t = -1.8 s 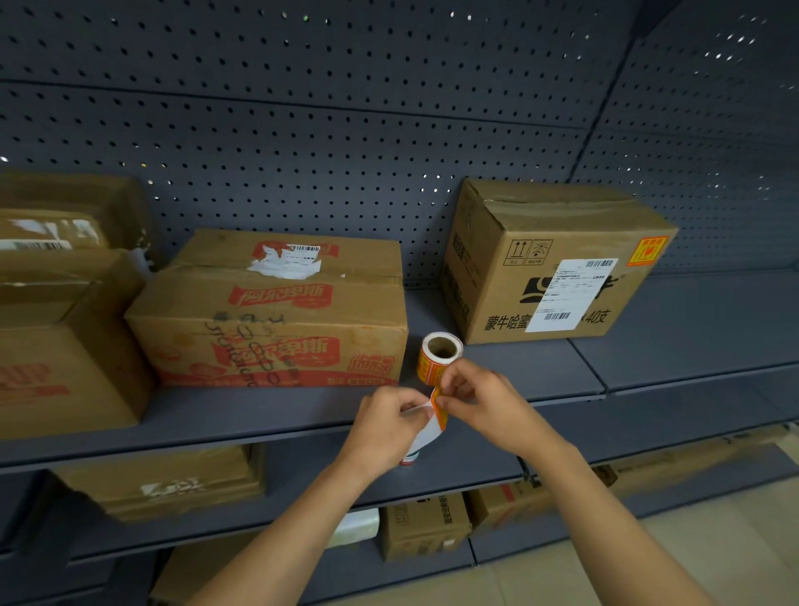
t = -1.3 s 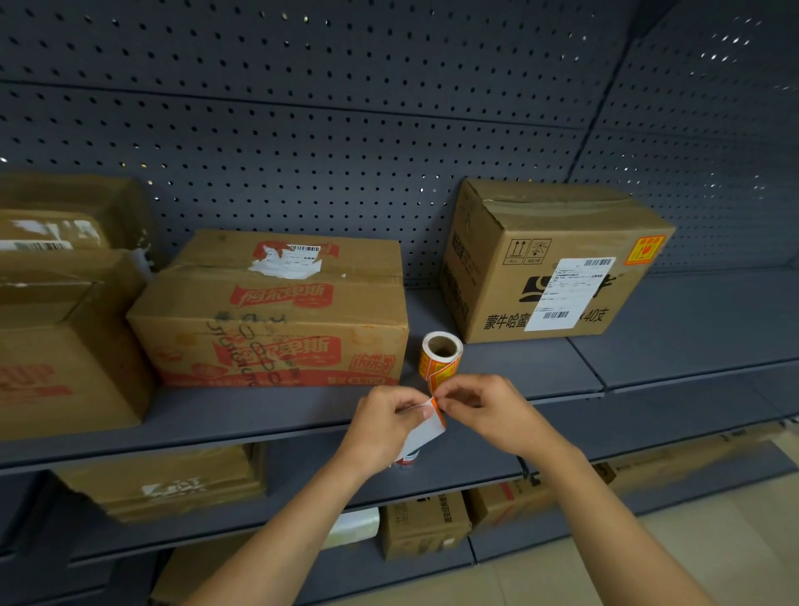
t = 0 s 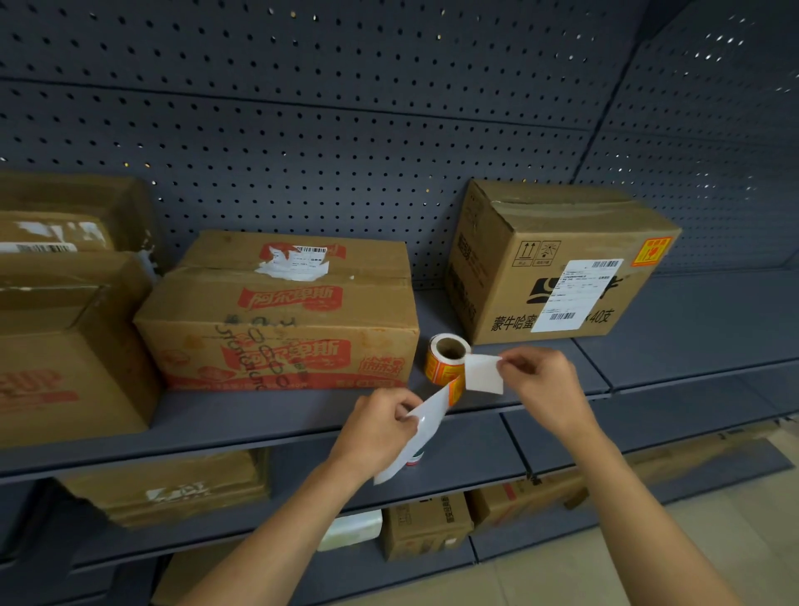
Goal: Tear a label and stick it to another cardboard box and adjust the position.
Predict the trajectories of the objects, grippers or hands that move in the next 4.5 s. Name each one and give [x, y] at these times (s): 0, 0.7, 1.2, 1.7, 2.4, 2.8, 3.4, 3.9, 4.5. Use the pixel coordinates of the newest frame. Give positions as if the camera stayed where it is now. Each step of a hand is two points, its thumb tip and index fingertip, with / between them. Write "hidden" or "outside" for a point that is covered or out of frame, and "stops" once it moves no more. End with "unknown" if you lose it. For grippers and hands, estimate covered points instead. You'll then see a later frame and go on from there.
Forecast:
orange fragile label: [483, 374] [435, 362] [421, 359] [411, 370] [400, 362] [391, 351] stops
left hand: [413, 415]/[427, 410] [424, 360]/[439, 364] [407, 365]/[417, 372] [393, 368]/[400, 377] [360, 348]/[343, 328] [376, 348]/[351, 316] [376, 343]/[353, 314] [379, 341]/[353, 317] [376, 354]/[353, 317]
right hand: [502, 364]/[494, 365] [451, 366]/[452, 360] [417, 390]/[418, 378] [429, 371]/[423, 366] [415, 360]/[414, 369] [407, 351]/[404, 355] [407, 346]/[404, 349] [412, 347]/[425, 352] [399, 347]/[401, 316]

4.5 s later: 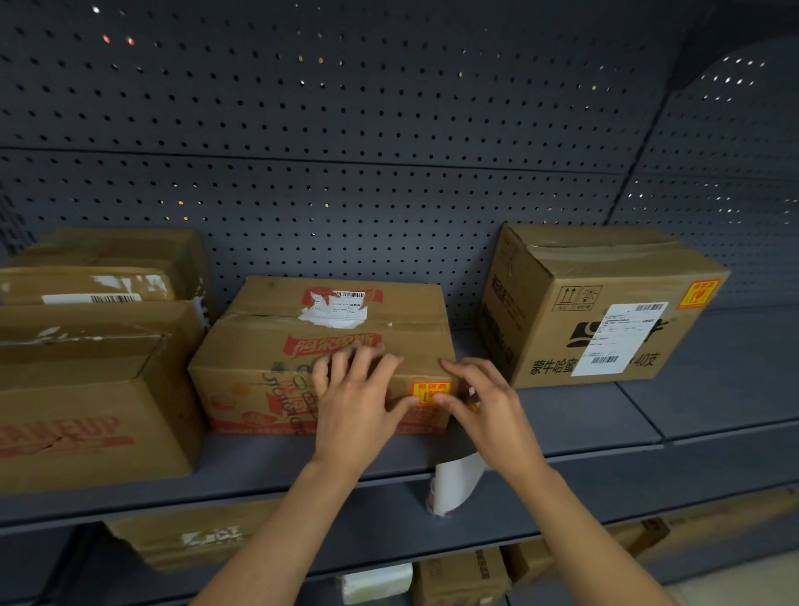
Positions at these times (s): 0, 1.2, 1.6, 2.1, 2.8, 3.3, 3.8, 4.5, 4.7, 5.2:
wide cardboard box with red print and torn shipping label: [328, 345] [328, 345] [328, 345] [328, 345] [334, 360] [340, 381] [339, 381] [354, 390] [349, 410] [354, 411]
left hand: [416, 400]/[393, 363] [418, 382]/[395, 364] [417, 385]/[395, 365] [403, 395]/[396, 361] [338, 405]/[304, 359] [327, 394]/[304, 377] [325, 386]/[272, 378] [295, 340]/[299, 339] [310, 357]/[309, 348] [292, 368]/[242, 338]
right hand: [440, 394]/[441, 362] [438, 385]/[440, 364] [436, 389]/[443, 366] [438, 385]/[442, 365] [421, 323]/[432, 303] [432, 358]/[444, 331] [385, 309]/[406, 293] [413, 359]/[424, 375] [416, 386]/[437, 407] [430, 320]/[429, 319]

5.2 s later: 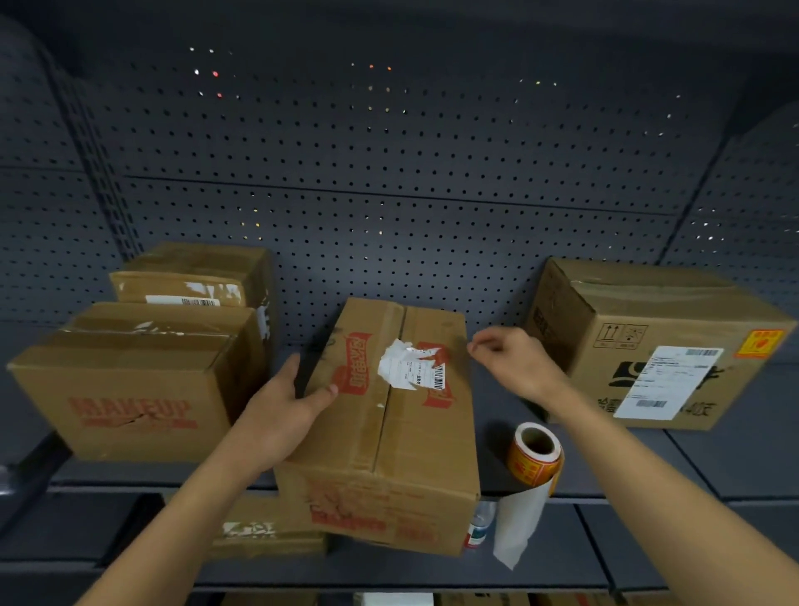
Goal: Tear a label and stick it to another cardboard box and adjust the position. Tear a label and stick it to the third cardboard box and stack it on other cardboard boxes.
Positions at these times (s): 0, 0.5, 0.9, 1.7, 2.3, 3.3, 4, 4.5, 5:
wide cardboard box with red print and torn shipping label: [390, 422] [390, 422] [391, 405] [405, 381] [399, 383] [389, 384] stops
roll of orange labels with backing strip: [534, 455] [534, 455] [534, 455] [534, 455] [534, 455] [547, 458] [608, 455] [627, 457] [629, 458]
left hand: [339, 375]/[298, 345] [311, 449]/[311, 443] [312, 400]/[280, 374] [351, 323]/[318, 289] [344, 325]/[330, 306] [558, 497]/[530, 502] [563, 474]/[567, 481] [561, 484]/[588, 485] [573, 486]/[600, 481]
right hand: [468, 344]/[466, 344] [408, 324]/[425, 309] [444, 321]/[449, 312] [491, 365]/[507, 362] [482, 366]/[503, 355] [563, 477]/[542, 440] [594, 462]/[588, 440] [598, 474]/[613, 468] [602, 481]/[596, 468]

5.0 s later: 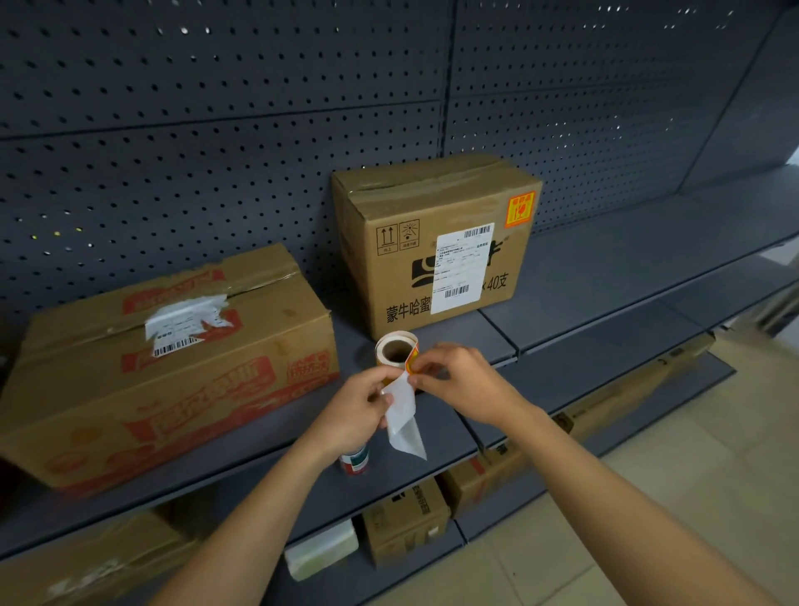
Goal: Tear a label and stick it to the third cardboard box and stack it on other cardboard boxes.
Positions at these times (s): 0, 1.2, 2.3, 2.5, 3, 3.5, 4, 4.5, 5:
roll of orange labels with backing strip: [397, 356] [388, 360] [384, 361] [385, 361] [382, 362] [382, 362] [382, 371] [360, 383] [360, 383]
orange fragile label: [412, 362] [400, 369] [402, 385] [408, 376] [406, 381] [407, 384] [422, 351] [335, 356] [315, 372]
left hand: [389, 394]/[411, 379] [372, 397]/[402, 382] [395, 399]/[400, 407] [400, 392]/[398, 405] [408, 387]/[415, 395] [387, 389]/[387, 405] [371, 401]/[374, 409] [320, 347]/[336, 354] [301, 364]/[311, 361]
right hand: [411, 379]/[407, 370] [403, 381]/[392, 385] [405, 385]/[401, 389] [421, 376]/[414, 380] [411, 383]/[403, 384] [418, 380]/[406, 387] [445, 350]/[437, 357] [349, 375]/[347, 366] [333, 355]/[330, 343]

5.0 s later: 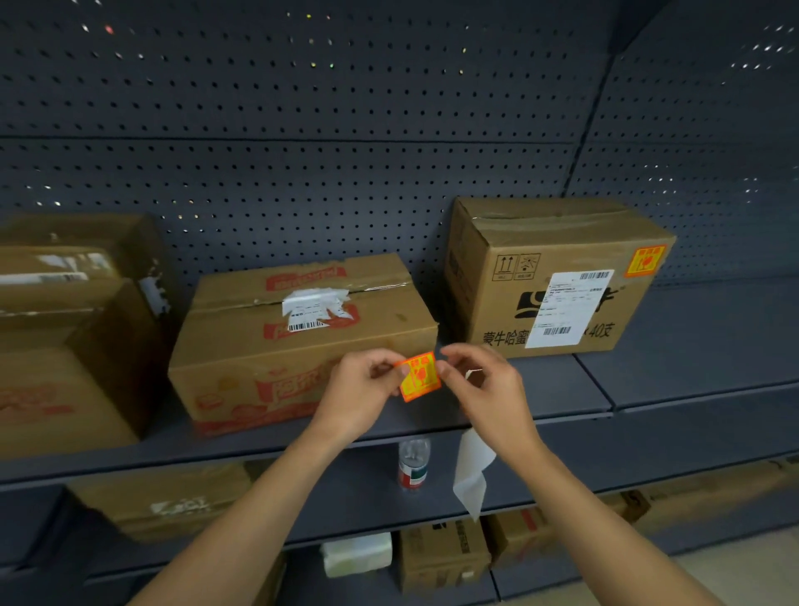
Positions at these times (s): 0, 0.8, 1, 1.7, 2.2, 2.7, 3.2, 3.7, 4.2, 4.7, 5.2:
orange fragile label: [419, 376] [418, 363] [418, 355] [415, 351] [417, 350] [416, 349] [413, 347] [414, 348] [414, 349] [412, 350] [763, 159]
left hand: [406, 367]/[419, 365] [396, 343]/[385, 339] [398, 347]/[382, 320] [402, 341]/[382, 328] [402, 341]/[380, 327] [411, 337]/[379, 328] [402, 362]/[379, 329] [402, 362]/[380, 326] [401, 360]/[381, 327] [399, 345]/[382, 329] [310, 334]/[299, 307]
right hand: [440, 365]/[439, 353] [435, 349]/[432, 356] [432, 345]/[428, 351] [431, 341]/[429, 346] [431, 342]/[430, 340] [434, 339]/[437, 327] [424, 345]/[422, 322] [421, 357]/[424, 324] [419, 353]/[425, 324] [422, 342]/[424, 325] [425, 323]/[432, 305]

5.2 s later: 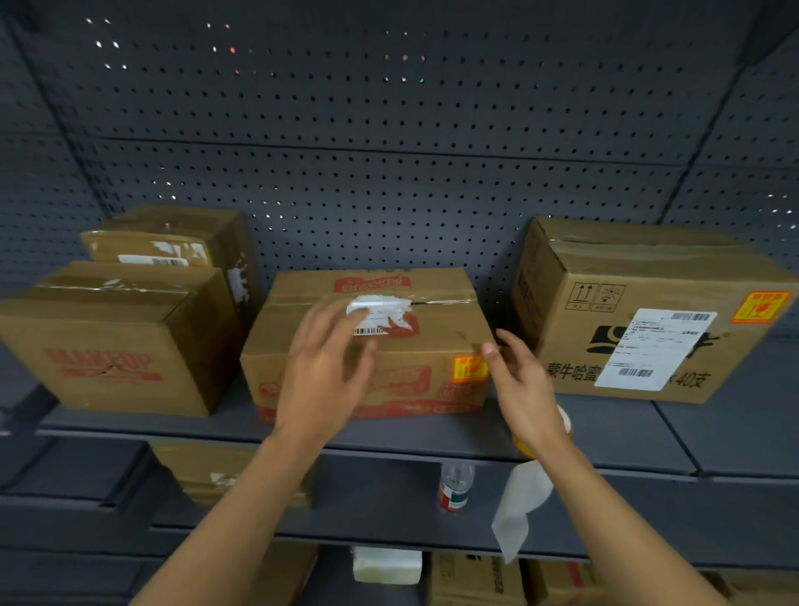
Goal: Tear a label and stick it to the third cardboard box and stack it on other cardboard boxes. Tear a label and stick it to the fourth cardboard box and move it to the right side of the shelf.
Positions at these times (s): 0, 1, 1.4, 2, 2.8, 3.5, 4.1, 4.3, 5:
wide cardboard box with red print and torn shipping label: [370, 342] [411, 188] [629, 164] [722, 201] [735, 209] [644, 209] stops
MAKEUP cardboard box: [122, 340] [122, 340] [122, 340] [122, 340] [122, 340] [122, 340] [122, 340] [158, 344] [295, 334]
left hand: [370, 340]/[362, 312] [256, 183]/[215, 152] [482, 168]/[442, 109] [603, 201]/[584, 138] [612, 217]/[589, 166] [312, 291]/[324, 296] [20, 334]/[3, 307] [2, 312]/outside [157, 316]/[176, 313]
right hand: [486, 344]/[495, 326] [604, 170]/[573, 180] outside/[797, 165] outside outside [462, 289]/[447, 287] [166, 321]/[212, 307] [142, 306]/[180, 293] [317, 300]/[304, 299]

